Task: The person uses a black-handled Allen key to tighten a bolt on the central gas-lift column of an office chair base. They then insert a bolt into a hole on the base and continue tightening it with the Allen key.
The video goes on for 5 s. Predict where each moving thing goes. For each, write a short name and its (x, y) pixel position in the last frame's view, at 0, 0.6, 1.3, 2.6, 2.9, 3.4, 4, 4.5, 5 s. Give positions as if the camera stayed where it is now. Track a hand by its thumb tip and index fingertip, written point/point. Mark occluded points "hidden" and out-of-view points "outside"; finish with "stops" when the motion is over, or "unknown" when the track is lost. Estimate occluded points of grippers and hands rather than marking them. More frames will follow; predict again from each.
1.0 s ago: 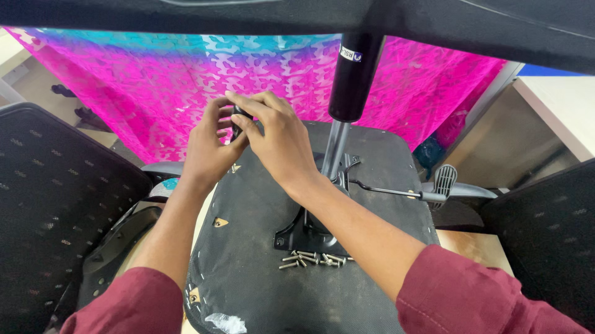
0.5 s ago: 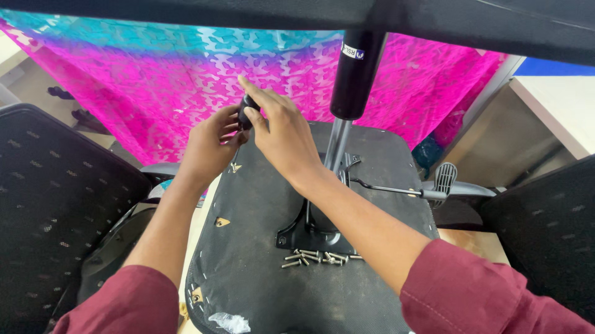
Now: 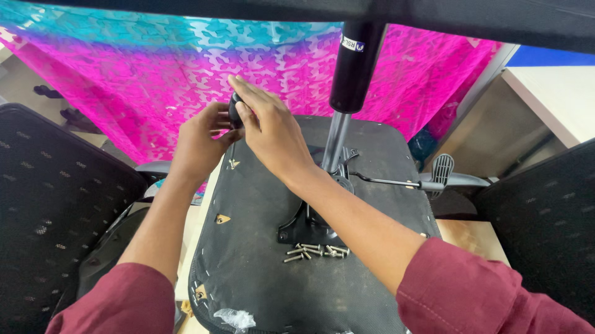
left hand: (243, 132)/(234, 108) (243, 135)/(225, 116) (240, 133)/(227, 112) (237, 134)/(220, 110) (236, 134)/(224, 114) (238, 132)/(222, 108) (242, 130)/(238, 104) (239, 130)/(232, 106) (240, 130)/(226, 106)
right hand: (232, 99)/(224, 65) (231, 120)/(231, 93) (226, 113)/(225, 79) (223, 119)/(221, 92) (219, 110)/(216, 78) (227, 117)/(225, 90) (226, 100)/(221, 60) (227, 99)/(221, 61) (223, 104)/(222, 67)

